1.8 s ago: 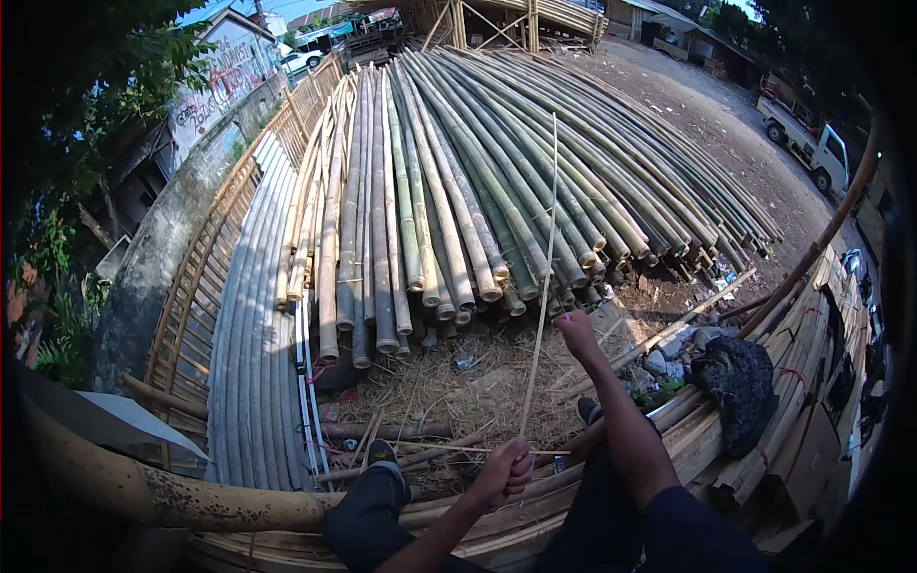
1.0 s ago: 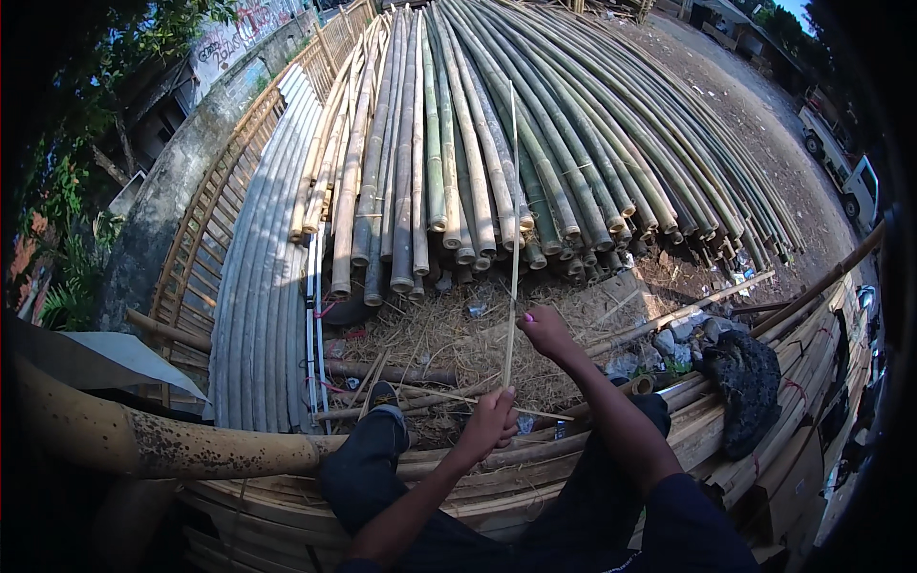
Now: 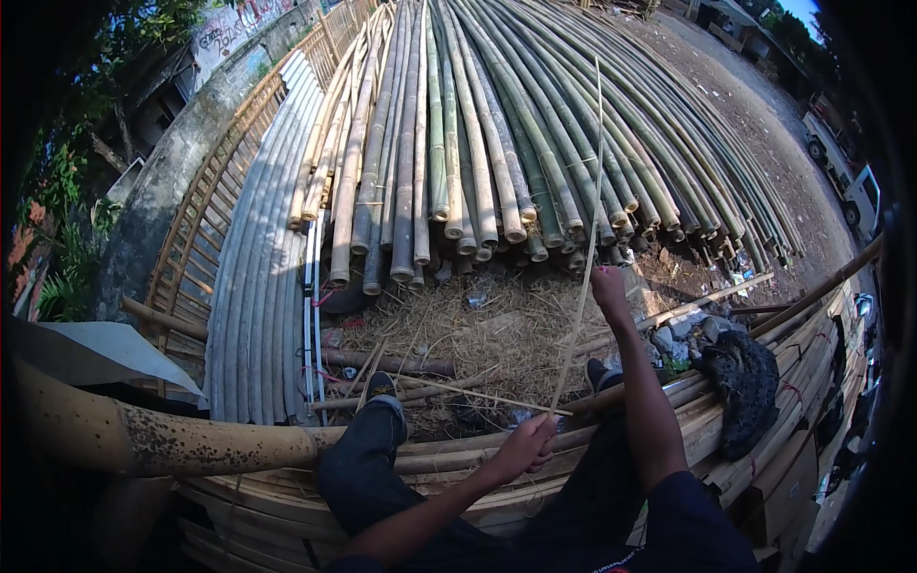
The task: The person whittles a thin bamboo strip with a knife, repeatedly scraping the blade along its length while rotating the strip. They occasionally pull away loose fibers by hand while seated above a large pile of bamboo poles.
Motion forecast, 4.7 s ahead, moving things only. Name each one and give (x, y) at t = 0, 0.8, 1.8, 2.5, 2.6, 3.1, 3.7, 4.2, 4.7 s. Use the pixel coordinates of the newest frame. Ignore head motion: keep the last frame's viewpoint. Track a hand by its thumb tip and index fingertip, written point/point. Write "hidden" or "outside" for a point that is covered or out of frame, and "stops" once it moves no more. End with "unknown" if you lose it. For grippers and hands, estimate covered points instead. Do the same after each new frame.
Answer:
thin bamboo strip: (592, 251) (512, 250) (522, 262) (560, 281) (568, 289) (523, 270) (509, 238) (534, 259) (575, 225)
knife with pink handle: (598, 266) (502, 352) (544, 295) (563, 283) (573, 278) (512, 337) (510, 341) (536, 306) (553, 290)
left hand: (551, 408)/(548, 426) (501, 364)/(506, 381) (501, 349)/(503, 370) (529, 381)/(527, 406) (532, 386)/(529, 410) (505, 364)/(505, 386) (493, 358)/(493, 383) (512, 376)/(509, 400) (524, 380)/(523, 410)
right hand: (590, 269)/(596, 284) (508, 352)/(519, 347) (527, 297)/(540, 312) (559, 291)/(563, 296) (568, 282)/(572, 289) (514, 338)/(527, 337) (505, 345)/(521, 345) (534, 308)/(545, 312) (547, 283)/(557, 302)

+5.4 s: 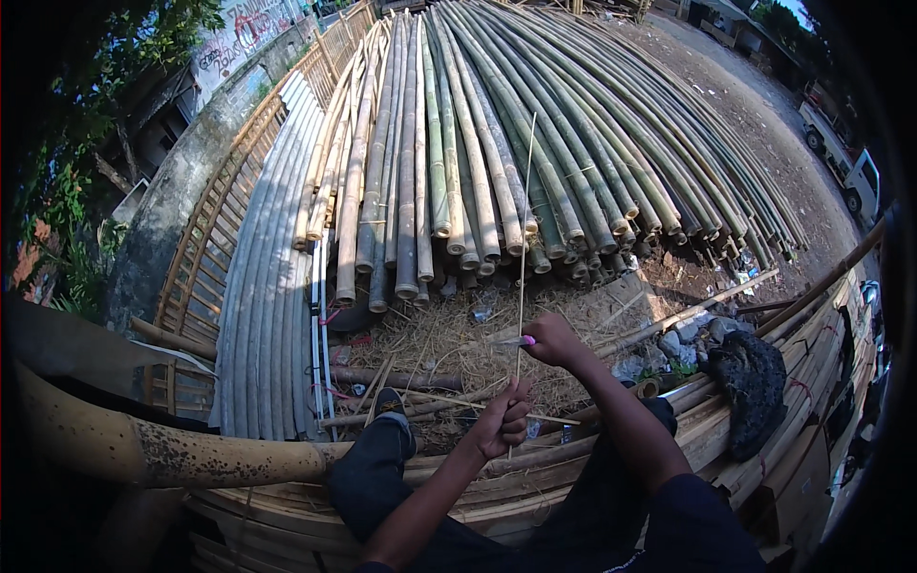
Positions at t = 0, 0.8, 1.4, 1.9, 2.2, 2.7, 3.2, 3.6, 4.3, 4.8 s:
thin bamboo strip: (523, 275) (559, 264) (505, 285) (526, 311) (620, 302) (499, 271) (565, 319) (552, 302) (506, 311) (538, 319)
knife with pink handle: (516, 341) (580, 265) (514, 334) (530, 310) (579, 286) (535, 308) (582, 277) (585, 263) (506, 340) (575, 261)
left hand: (510, 375)/(510, 397) (526, 383)/(524, 409) (498, 360)/(504, 376) (514, 391)/(519, 409) (551, 430)/(549, 449) (490, 374)/(496, 392) (535, 409)/(536, 427) (522, 386)/(528, 406) (500, 380)/(505, 396) (515, 385)/(518, 402)
right hand: (521, 341)/(532, 339) (567, 265)/(550, 273) (513, 330)/(526, 335) (538, 314)/(546, 319) (581, 286)/(584, 297) (530, 311)/(548, 318) (576, 281)/(581, 292) (564, 268)/(556, 277) (512, 334)/(524, 337) (570, 266)/(558, 279)

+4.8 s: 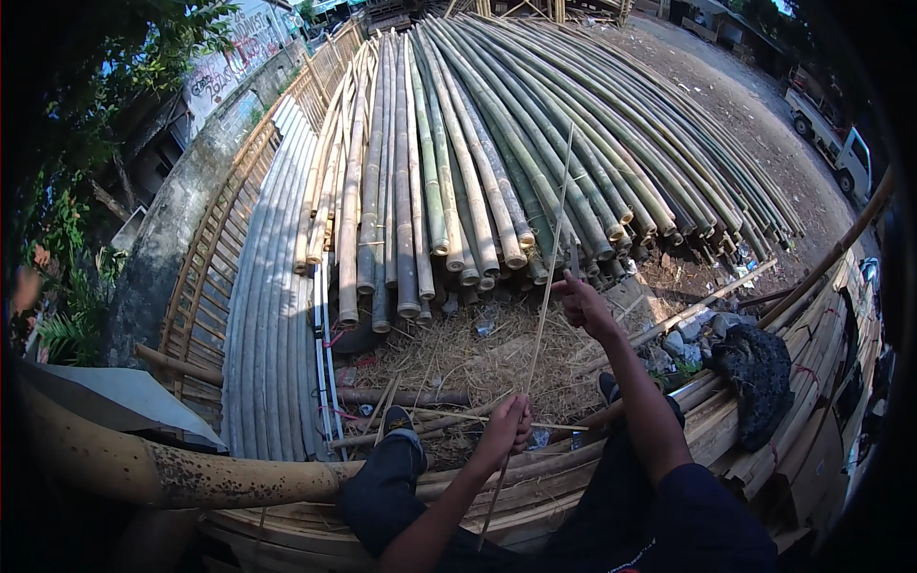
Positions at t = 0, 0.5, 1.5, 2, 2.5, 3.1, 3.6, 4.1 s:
thin bamboo strip: (542, 327) (584, 245) (585, 262) (559, 248) (515, 247) (537, 253) (562, 247) (516, 257)
knife with pink handle: (575, 268) (575, 266) (580, 264) (576, 271) (493, 382) (568, 274) (564, 275) (523, 314)
left hand: (523, 393)/(526, 409) (467, 370)/(453, 364) (504, 387)/(506, 398) (507, 374)/(511, 389) (494, 374)/(497, 389) (521, 387)/(526, 402) (515, 380)/(521, 396) (500, 370)/(504, 387)
right hand: (570, 273)/(559, 287) (561, 271)/(559, 284) (572, 266)/(562, 280) (556, 276)/(554, 299) (505, 372)/(511, 368) (560, 273)/(541, 286) (556, 273)/(557, 289) (511, 320)/(520, 339)

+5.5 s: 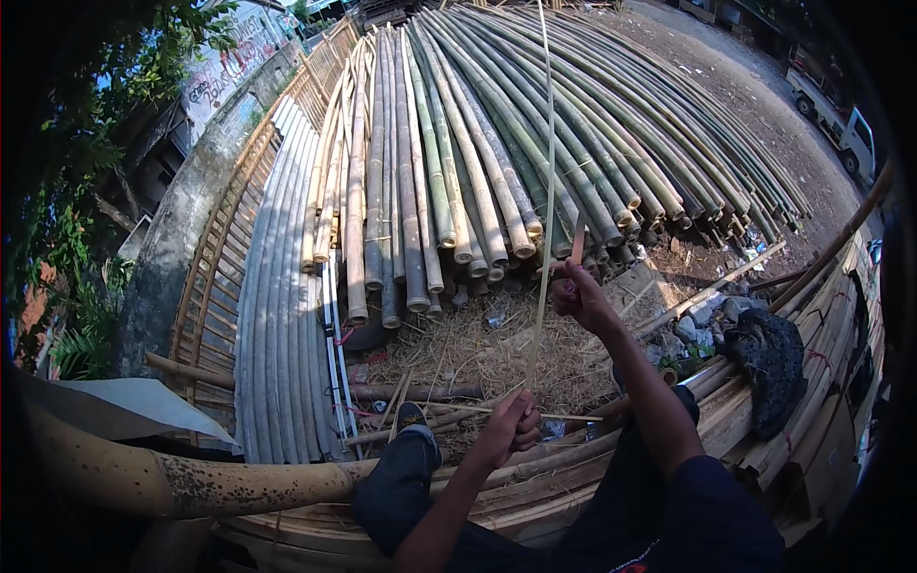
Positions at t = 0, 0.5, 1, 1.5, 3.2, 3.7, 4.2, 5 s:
thin bamboo strip: (550, 215) (571, 214) (542, 264) (506, 257) (583, 235) (508, 248) (531, 246) (543, 259)
knife with pink handle: (576, 255) (563, 263) (552, 275) (544, 296) (595, 251) (529, 308) (531, 327) (540, 314)
left hand: (523, 388)/(525, 406) (501, 426)/(482, 404) (531, 376)/(547, 388) (503, 371)/(515, 369) (539, 387)/(548, 377) (509, 372)/(505, 351) (517, 389)/(513, 363) (527, 394)/(526, 369)
right hand: (567, 256)/(550, 274) (547, 276)/(550, 289) (538, 284)/(540, 300) (532, 299)/(542, 312) (577, 251)/(565, 260) (526, 313)/(531, 323) (527, 338)/(540, 337) (536, 315)/(548, 317)

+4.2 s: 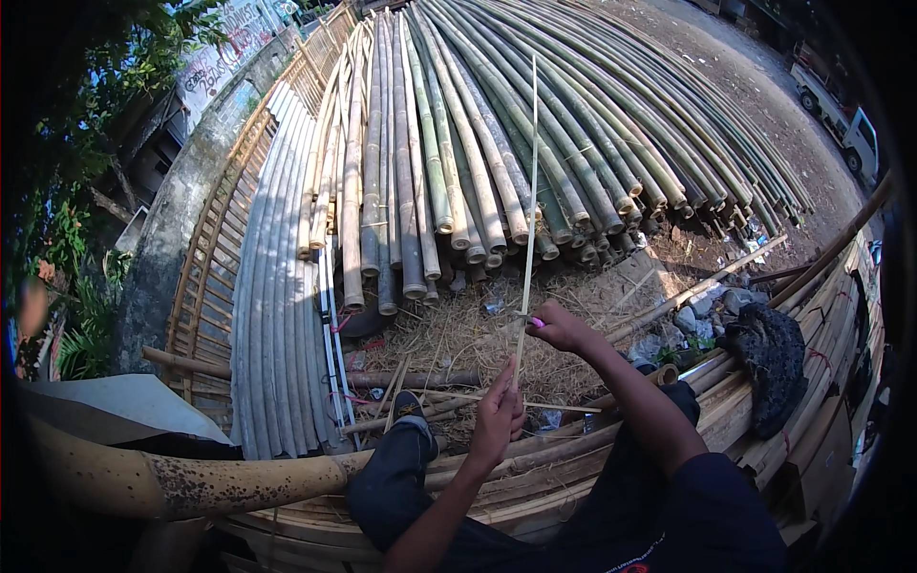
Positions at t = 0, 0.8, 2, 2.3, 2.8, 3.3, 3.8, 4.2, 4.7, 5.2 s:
thin bamboo strip: (532, 236) (544, 250) (625, 225) (579, 234) (509, 248) (558, 253) (514, 255) (512, 272) (514, 279) (577, 298)
knife with pink handle: (530, 319) (540, 307) (614, 232) (595, 235) (529, 317) (579, 268) (527, 335) (519, 329) (516, 351) (591, 258)
left hand: (516, 385)/(512, 358) (525, 391)/(524, 364) (561, 414)/(566, 383) (544, 393)/(549, 368) (513, 363)/(515, 343) (535, 388)/(537, 366) (518, 374)/(517, 366) (517, 374)/(515, 370) (518, 377)/(517, 375) (552, 401)/(553, 397)
right hand: (527, 331)/(540, 330) (536, 308)/(548, 309) (599, 234)/(591, 255) (577, 243)/(566, 250) (530, 319)/(549, 321) (560, 274)/(576, 288) (525, 339)/(542, 337) (525, 323)/(540, 324) (521, 351)/(532, 346) (584, 260)/(593, 268)

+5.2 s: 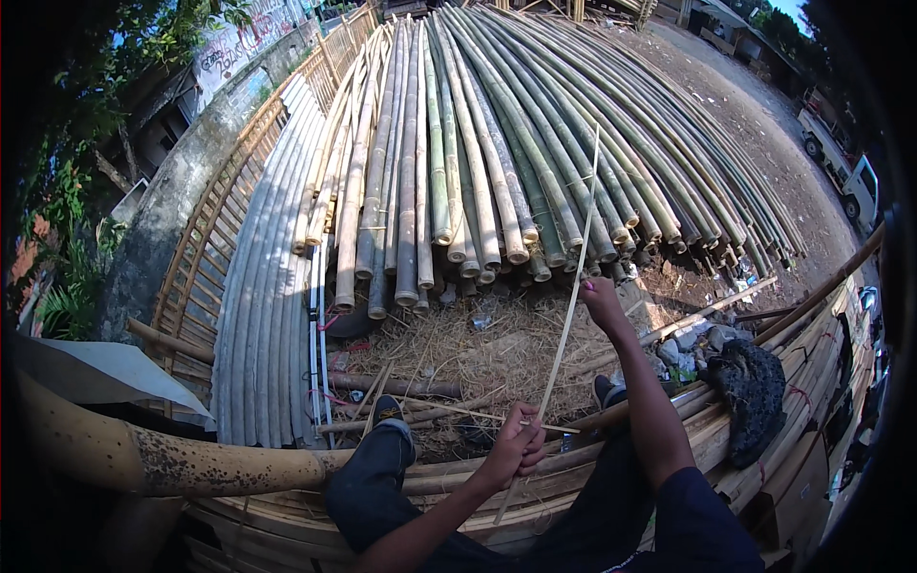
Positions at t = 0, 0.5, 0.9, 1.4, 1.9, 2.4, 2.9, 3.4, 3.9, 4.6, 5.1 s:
thin bamboo strip: (567, 318) (508, 265) (508, 261) (556, 264) (510, 279) (506, 284) (502, 282) (529, 290) (650, 283) (567, 271) (494, 277)
knife with pink handle: (583, 284) (533, 294) (493, 365) (570, 287) (506, 344) (498, 364) (498, 361) (528, 330) (623, 265) (587, 261) (509, 328)
left hand: (535, 414)/(536, 411) (498, 377)/(500, 372) (495, 378)/(495, 374) (522, 401)/(524, 397) (503, 392)/(502, 389) (498, 386)/(498, 385) (499, 388)/(498, 387) (513, 398)/(512, 397) (551, 422)/(557, 414) (518, 388)/(526, 407) (493, 375)/(508, 387)
right hand: (576, 284)/(584, 293) (518, 307)/(516, 314) (501, 359)/(512, 357) (559, 288)/(572, 300) (518, 340)/(529, 339) (509, 359)/(519, 357) (509, 356)/(521, 352) (530, 332)/(542, 331) (616, 269)/(614, 284) (570, 262)/(565, 282) (518, 332)/(527, 333)

